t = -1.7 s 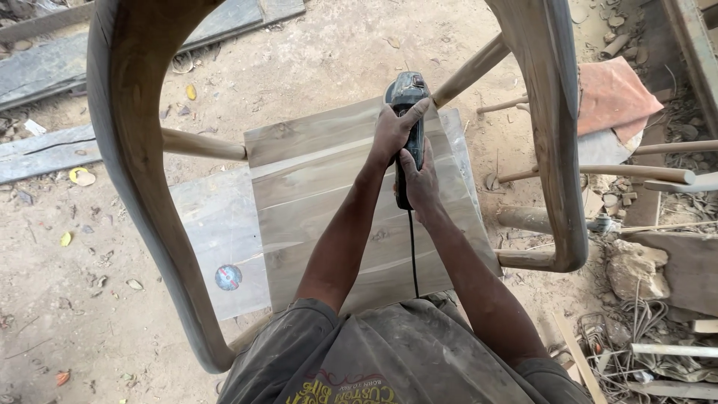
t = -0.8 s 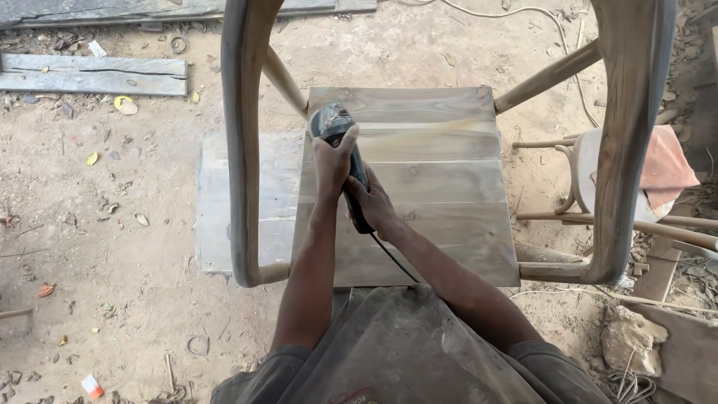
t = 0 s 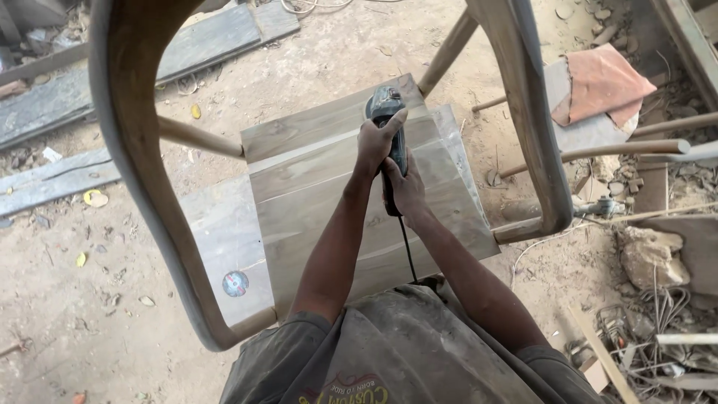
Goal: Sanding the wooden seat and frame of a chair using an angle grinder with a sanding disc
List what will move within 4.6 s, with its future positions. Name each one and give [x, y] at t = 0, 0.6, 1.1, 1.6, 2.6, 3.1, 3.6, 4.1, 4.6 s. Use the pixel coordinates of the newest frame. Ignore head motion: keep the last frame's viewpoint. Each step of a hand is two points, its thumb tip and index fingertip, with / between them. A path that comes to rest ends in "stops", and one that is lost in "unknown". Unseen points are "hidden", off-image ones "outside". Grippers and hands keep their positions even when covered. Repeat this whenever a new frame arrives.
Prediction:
black angle grinder with sanding disc: [392, 144] [411, 140] [361, 165] [287, 208] [418, 162] [436, 172] [347, 199] [295, 235] [423, 199]
left hand: [416, 112]/[397, 129] [442, 114]/[417, 128] [387, 134]/[360, 149] [286, 166]/[279, 187] [429, 127]/[416, 146] [464, 144]/[436, 155] [360, 171]/[339, 183] [291, 202]/[286, 218] [444, 170]/[422, 178]
right hand: [386, 156]/[401, 149] [404, 152]/[420, 145] [346, 187]/[370, 167] [286, 222]/[303, 199] [418, 181]/[432, 167] [431, 185]/[443, 177] [349, 218]/[353, 208] [299, 258]/[309, 230] [426, 214]/[431, 207]

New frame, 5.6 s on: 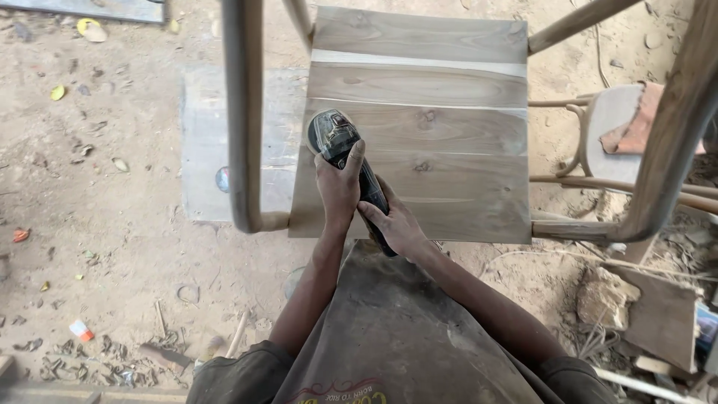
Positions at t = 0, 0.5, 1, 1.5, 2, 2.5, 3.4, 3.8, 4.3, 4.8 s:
black angle grinder with sanding disc: [355, 175] [494, 189] [393, 202] [348, 211] [460, 213] [495, 221] [503, 201] [506, 196] [454, 213] [369, 221]
left hand: [366, 139]/[339, 151] [524, 164]/[500, 159] [401, 177]/[395, 173] [350, 179]/[341, 186] [477, 188]/[472, 183] [531, 208]/[519, 200] [541, 187]/[520, 179] [548, 184]/[524, 178] [507, 209]/[464, 198] [396, 204]/[363, 208]
right hand: [356, 204]/[371, 179] [488, 211]/[498, 199] [406, 220]/[399, 211] [357, 229]/[357, 208] [464, 227]/[462, 217] [502, 231]/[484, 236] [504, 214]/[491, 215] [504, 210]/[494, 208] [455, 235]/[441, 234] [379, 244]/[371, 239]

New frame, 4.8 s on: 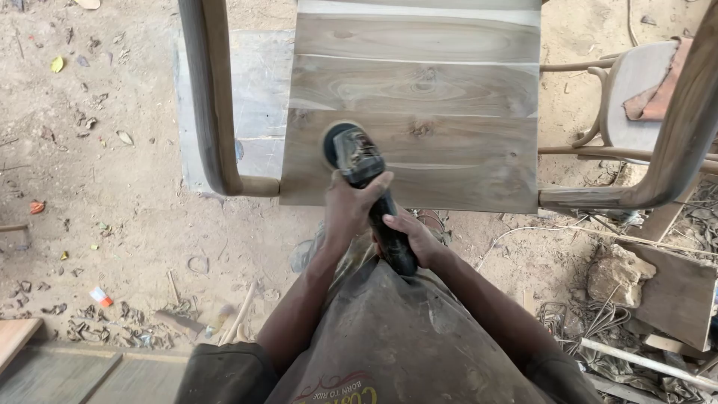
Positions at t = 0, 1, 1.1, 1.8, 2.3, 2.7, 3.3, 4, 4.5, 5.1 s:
black angle grinder with sanding disc: [372, 192] [509, 225] [515, 225] [403, 236] [496, 240] [359, 231] [457, 248] [413, 252] [442, 276] [381, 250]
left hand: [401, 173]/[367, 179] [527, 211]/[521, 202] [546, 209]/[529, 207] [418, 207]/[401, 203] [521, 231]/[522, 217] [383, 205]/[366, 207] [486, 227]/[466, 217] [413, 250]/[416, 236] [439, 270]/[442, 260] [381, 234]/[371, 225]
right hand: [383, 217]/[375, 212] [509, 240]/[500, 236] [519, 240]/[508, 238] [400, 262]/[402, 249] [496, 252]/[484, 251] [365, 246]/[363, 250] [466, 263]/[450, 267] [429, 250]/[420, 247] [458, 279]/[445, 277] [396, 262]/[394, 254]

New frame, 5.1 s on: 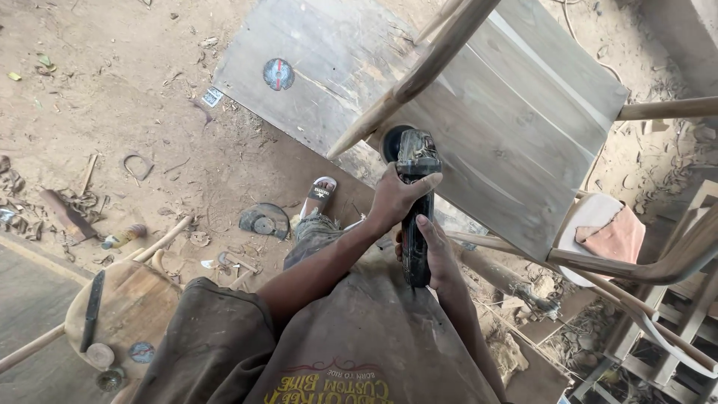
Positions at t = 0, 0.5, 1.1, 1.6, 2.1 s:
black angle grinder with sanding disc: [416, 202] [410, 202] [411, 207] [470, 253] [500, 259]
left hand: [448, 180]/[421, 176] [442, 178]/[411, 176] [444, 185]/[413, 183] [507, 239]/[475, 231] [533, 248]/[514, 251]
right hand: [422, 219]/[410, 216] [415, 218]/[405, 217] [415, 226]/[406, 222] [470, 270]/[458, 272] [503, 274]/[478, 270]

